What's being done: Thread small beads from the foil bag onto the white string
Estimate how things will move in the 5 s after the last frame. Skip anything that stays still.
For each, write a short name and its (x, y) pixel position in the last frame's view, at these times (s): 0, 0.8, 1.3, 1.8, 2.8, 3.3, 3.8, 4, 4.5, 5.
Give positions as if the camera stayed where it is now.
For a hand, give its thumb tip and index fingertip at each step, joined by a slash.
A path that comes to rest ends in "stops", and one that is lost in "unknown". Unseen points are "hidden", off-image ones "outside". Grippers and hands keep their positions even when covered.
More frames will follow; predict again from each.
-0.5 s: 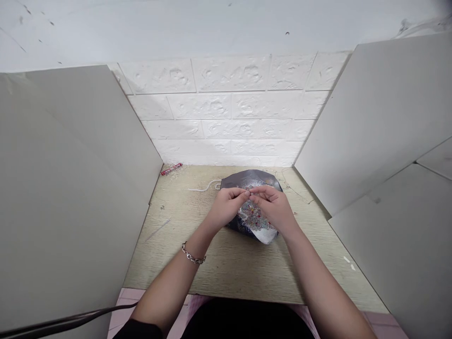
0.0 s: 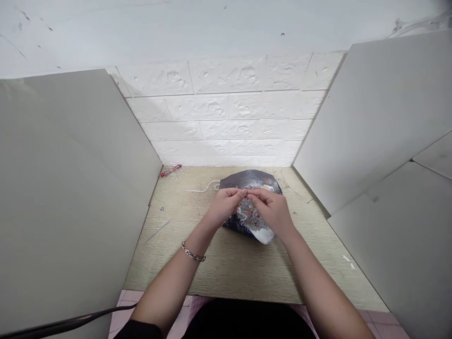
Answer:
thin white beading string: (247, 192) (251, 191) (252, 193) (256, 197) (254, 195) (247, 191) stops
left hand: (249, 189)/(246, 201) (253, 193)/(253, 201) (252, 194)/(251, 203) (257, 206)/(258, 203) (255, 199)/(254, 203) (248, 189)/(243, 197) (248, 191)/(241, 199) stops
right hand: (250, 197)/(244, 194) (253, 194)/(252, 201) (264, 185)/(258, 190) (268, 185)/(254, 185) (259, 192)/(258, 191) (248, 199)/(247, 190) stops

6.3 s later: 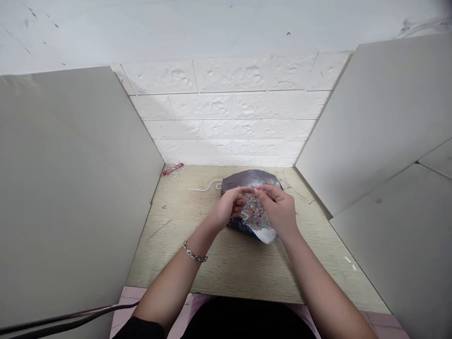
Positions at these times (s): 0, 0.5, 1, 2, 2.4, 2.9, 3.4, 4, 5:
left hand: (246, 198)/(253, 194) (247, 189)/(246, 196) (244, 190)/(251, 181) (251, 198)/(253, 190) (250, 199)/(253, 189) (250, 199)/(253, 190) (250, 199)/(253, 189) (252, 199)/(252, 193) (252, 195)/(255, 194)
right hand: (257, 192)/(255, 190) (261, 187)/(260, 189) (262, 188)/(267, 196) (260, 190)/(258, 191) stops

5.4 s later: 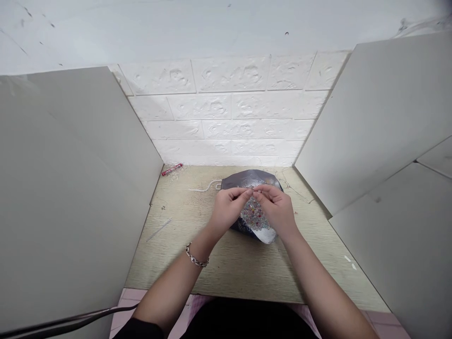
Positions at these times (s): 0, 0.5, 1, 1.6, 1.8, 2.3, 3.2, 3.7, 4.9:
left hand: (253, 192)/(256, 193) (253, 191)/(252, 200) (249, 187)/(249, 197) (255, 190)/(255, 199) (253, 190)/(253, 200) (251, 192)/(254, 199) (251, 188)/(250, 195) (251, 192)/(250, 199) (245, 189)/(244, 197)

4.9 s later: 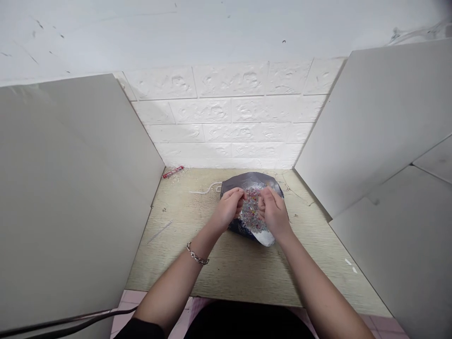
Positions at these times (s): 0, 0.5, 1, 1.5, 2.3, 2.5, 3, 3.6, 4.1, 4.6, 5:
thin white beading string: (252, 191) (250, 189) (251, 188) (251, 190) (250, 190) (251, 190) (251, 191) (249, 193) (251, 192) (253, 193) (259, 200)
left hand: (245, 192)/(244, 199) (247, 191)/(245, 189) (249, 190)/(247, 195) (249, 191)/(251, 194) (249, 193)/(251, 194) (249, 193)/(251, 194) (249, 192)/(251, 194) (250, 191)/(250, 198) (249, 191)/(252, 195) (254, 194)/(253, 203) (259, 205)/(262, 207)

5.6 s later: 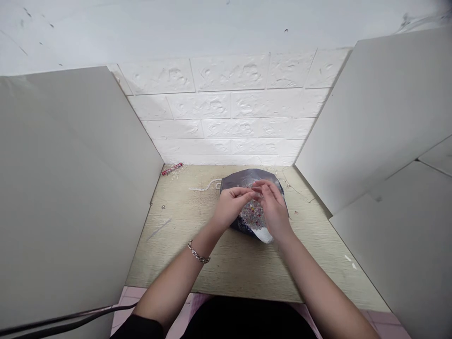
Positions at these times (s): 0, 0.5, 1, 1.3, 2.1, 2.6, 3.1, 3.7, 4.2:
left hand: (256, 194)/(256, 197) (249, 190)/(249, 195) (247, 188)/(248, 197) (249, 193)/(242, 205) (251, 199)/(254, 211) (251, 199)/(254, 209) stops
right hand: (266, 186)/(256, 184) (254, 193)/(250, 191) (262, 185)/(257, 186) (259, 186)/(255, 188) (255, 190)/(251, 189) stops

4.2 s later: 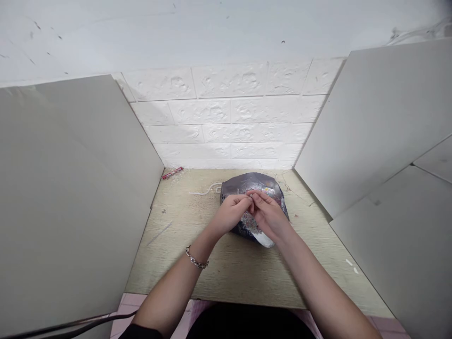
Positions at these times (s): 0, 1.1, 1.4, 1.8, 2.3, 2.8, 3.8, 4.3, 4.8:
thin white beading string: (252, 195) (251, 192) (252, 192) (252, 194) (253, 193) (277, 192) hidden hidden hidden
left hand: (251, 201)/(252, 214) (253, 192)/(247, 204) (254, 192)/(247, 204) (252, 193)/(248, 207) (253, 194)/(258, 202) (262, 208)/(262, 214) (189, 186)/(184, 192) (189, 189)/(188, 191) (185, 194)/(188, 192)
right hand: (254, 195)/(249, 194) (253, 195)/(248, 193) (256, 194)/(249, 195) (256, 197)/(251, 198) (259, 196)/(252, 198) (302, 176)/(295, 180) unknown

